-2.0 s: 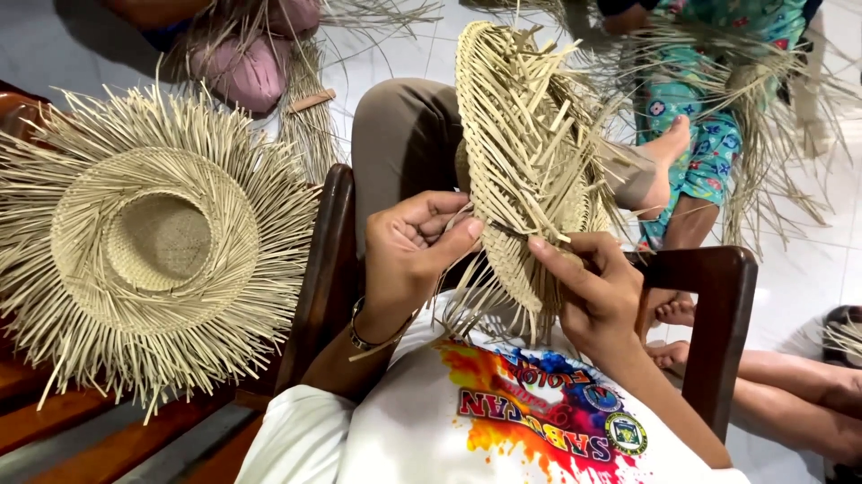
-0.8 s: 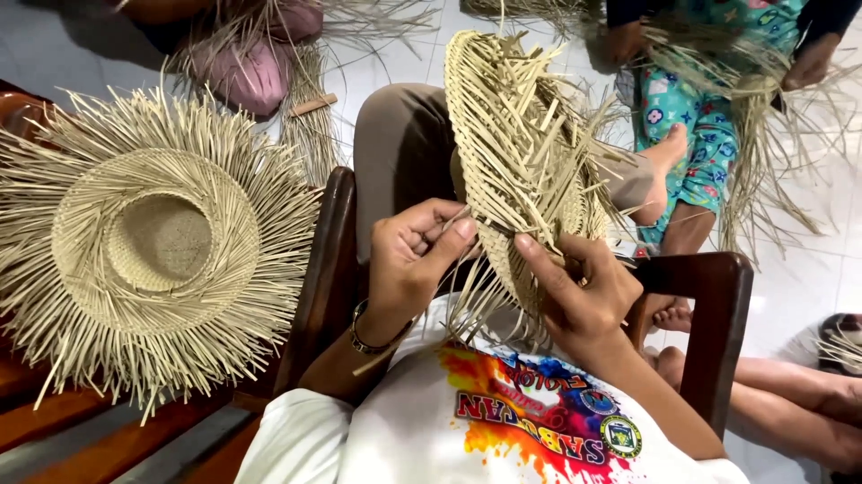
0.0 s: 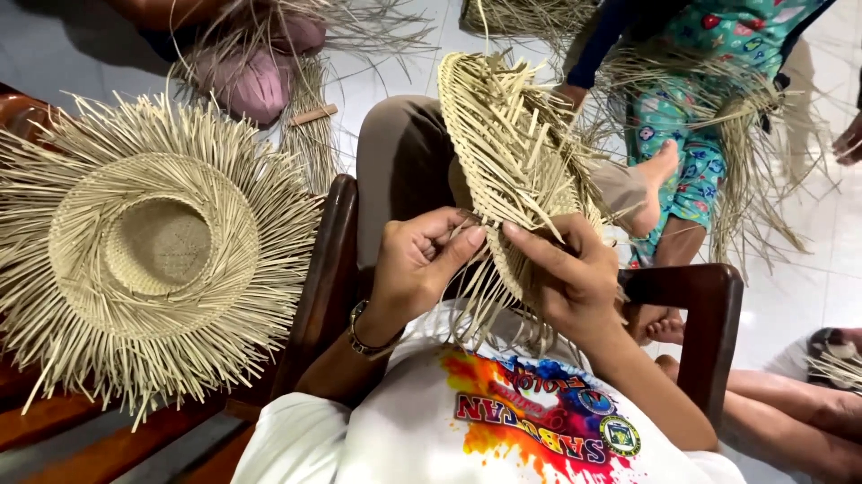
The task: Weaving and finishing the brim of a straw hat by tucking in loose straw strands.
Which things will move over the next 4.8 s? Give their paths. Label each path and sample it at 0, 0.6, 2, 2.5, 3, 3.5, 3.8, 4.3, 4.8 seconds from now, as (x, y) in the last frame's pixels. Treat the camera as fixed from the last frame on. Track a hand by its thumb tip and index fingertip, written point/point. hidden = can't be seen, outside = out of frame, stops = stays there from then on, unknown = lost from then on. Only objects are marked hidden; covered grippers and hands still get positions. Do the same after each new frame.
left hand: (479, 232)/(491, 233) (455, 228)/(470, 233) (454, 214)/(447, 215) (445, 247)/(447, 248) (464, 227)/(456, 214) (424, 222)/(431, 216) (422, 218)/(444, 225) (444, 224)/(442, 220) (449, 209)/(446, 209)

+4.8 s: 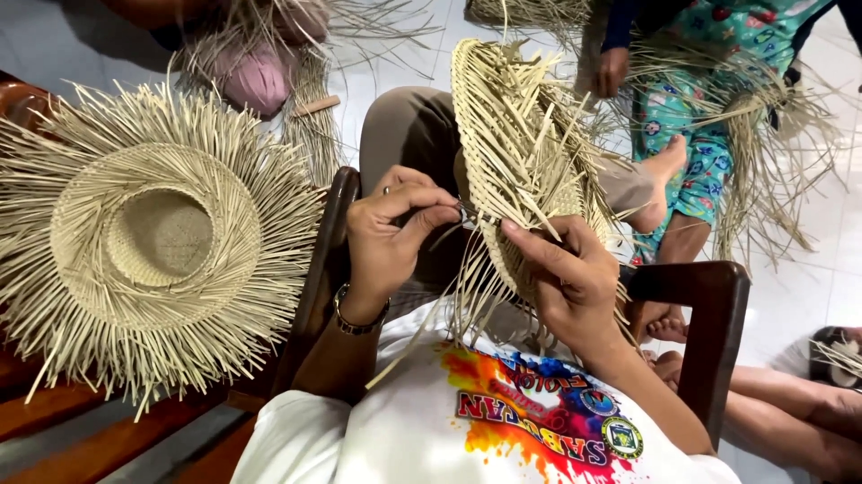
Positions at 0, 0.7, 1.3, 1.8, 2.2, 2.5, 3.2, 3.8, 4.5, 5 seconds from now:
wooden-handled metal weaving tool: (517, 230) (520, 230) (516, 232) (524, 249) (537, 252) (545, 259) (555, 278) (587, 252) (538, 254) (541, 252)
left hand: (457, 206)/(454, 205) (457, 231)/(431, 210) (479, 233)/(485, 231) (469, 226)/(479, 225) (470, 227)/(482, 230) (459, 220)/(472, 219) (448, 222)/(446, 201) (449, 216)/(458, 220) (473, 236)/(478, 219) (473, 233)/(481, 221)
right hand: (545, 244)/(514, 229) (548, 246)/(514, 230) (537, 244)/(504, 233) (537, 269)/(512, 246) (567, 275)/(528, 250) (564, 281)/(534, 254) (571, 298)/(551, 269) (582, 273)/(591, 217) (584, 277)/(529, 256) (588, 274)/(531, 250)

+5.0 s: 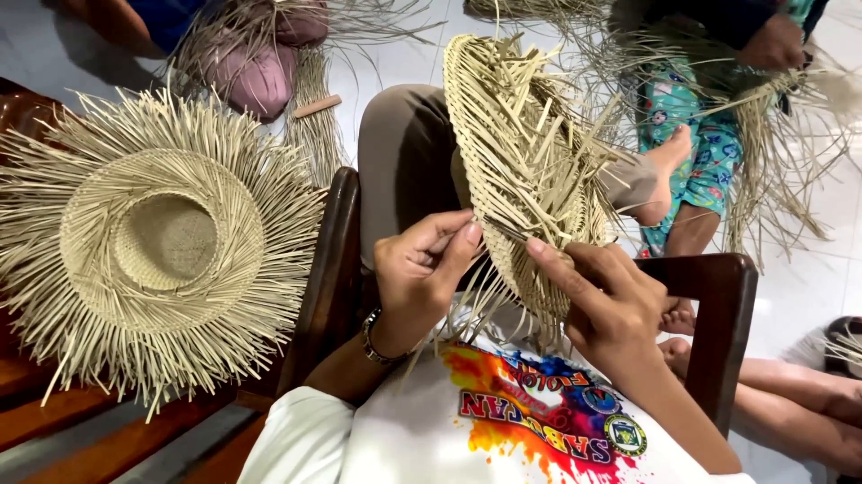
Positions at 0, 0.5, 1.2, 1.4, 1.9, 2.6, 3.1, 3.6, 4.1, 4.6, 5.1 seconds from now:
wooden-handled metal weaving tool: (539, 247) (528, 243) (531, 253) (538, 253) (542, 255) (539, 253) (535, 253) (532, 248) (522, 241) (518, 239) (518, 236)
left hand: (469, 230)/(476, 216) (467, 225)/(476, 216) (462, 214)/(460, 200) (454, 210)/(457, 202) (464, 228)/(456, 203) (466, 232)/(462, 210) (467, 235)/(465, 214) (458, 232)/(460, 216) (472, 234)/(479, 229) (451, 227)/(457, 229) (447, 227)/(455, 223)
right hand: (587, 269)/(529, 245) (551, 256)/(516, 240) (559, 270)/(520, 251) (565, 265)/(526, 253) (589, 268)/(530, 249) (583, 268)/(530, 254) (576, 264)/(527, 252) (583, 265)/(522, 244) (563, 251)/(515, 244) (559, 249)/(510, 243) (558, 249)/(507, 237)

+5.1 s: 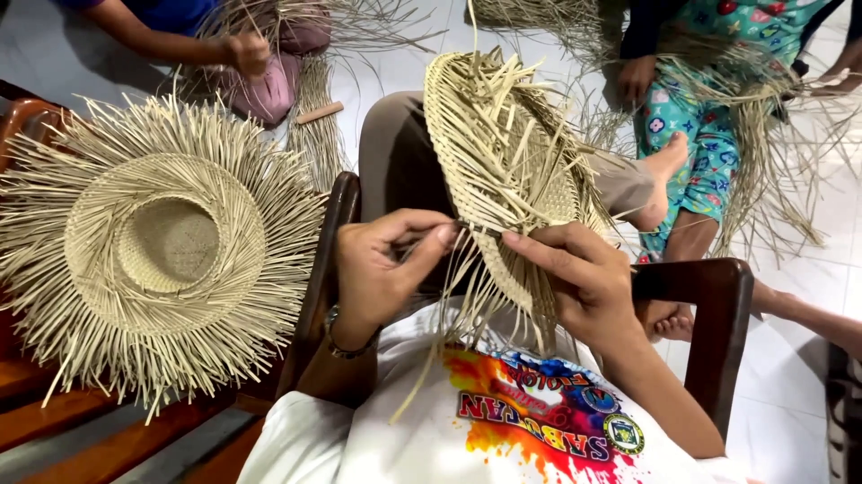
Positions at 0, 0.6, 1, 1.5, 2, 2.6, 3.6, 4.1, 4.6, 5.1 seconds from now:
left hand: (445, 228)/(453, 224) (429, 231)/(458, 233) (425, 249)/(461, 242) (358, 309)/(406, 299) (443, 217)/(452, 229) (436, 210)/(452, 224) (379, 231)/(396, 226) (442, 284)/(447, 281) (460, 215)/(454, 214) (457, 214)/(451, 212)

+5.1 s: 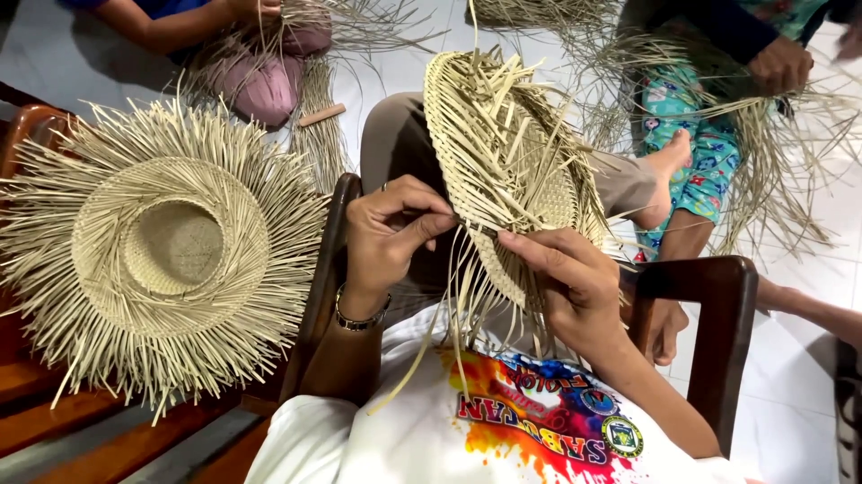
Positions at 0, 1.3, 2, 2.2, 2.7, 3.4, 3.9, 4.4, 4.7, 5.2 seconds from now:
straw hat with partly finished brim: (516, 183) (514, 192) (512, 193) (499, 191) (502, 196) (511, 194) (480, 171) (445, 204) (459, 214) (480, 185)
wooden-handled metal weaving tool: (512, 237) (521, 263) (541, 294) (552, 302) (569, 282) (571, 273) (623, 307) (668, 336) (669, 339) (705, 300)
left hand: (456, 216)/(450, 215) (459, 244)/(463, 240) (449, 246)/(455, 248) (437, 245)/(440, 232) (439, 239)/(441, 234) (425, 216)/(428, 211) (400, 178)/(397, 194) (349, 205)/(347, 222) (366, 196)/(352, 219) (400, 172)/(413, 158)
right hand: (544, 253)/(502, 234) (527, 272)/(503, 264) (558, 303)/(538, 291) (567, 310)/(548, 295) (565, 295)/(565, 255) (547, 284)/(571, 269) (667, 309)/(689, 320) (664, 343)/(668, 337) (666, 352)/(672, 325) (695, 316)/(708, 295)

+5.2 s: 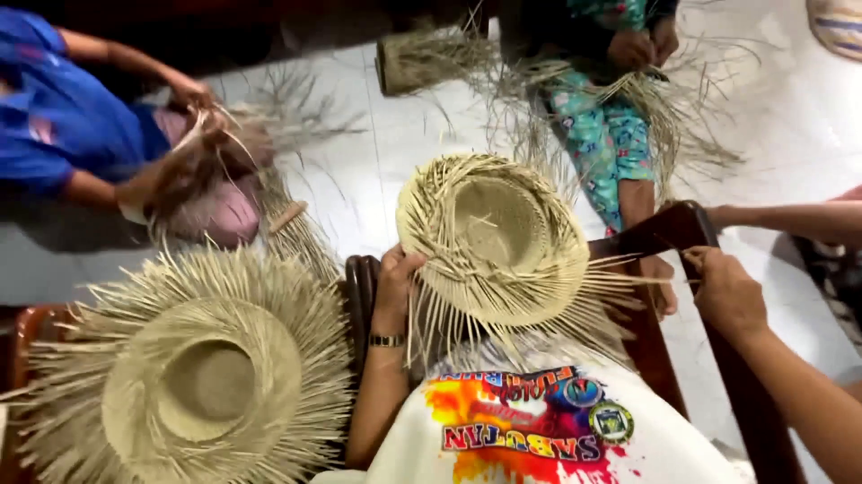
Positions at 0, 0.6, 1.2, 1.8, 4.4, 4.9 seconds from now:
straw hat with partly finished brim: (493, 239) (442, 196) (550, 210) (620, 193) (595, 197) (597, 204)
wooden-handled metal weaving tool: (695, 259) (689, 265) hidden hidden (530, 255) (529, 258)
left hand: (427, 254)/(431, 239) (399, 285)/(409, 261) (461, 289)/(474, 234) (498, 237)/(494, 235) (527, 228)/(530, 246) (529, 233)/(533, 249)
right hand: (694, 275)/(695, 254) (696, 279)/(697, 266) (777, 260)/(786, 276) (550, 273)/(581, 261) unknown

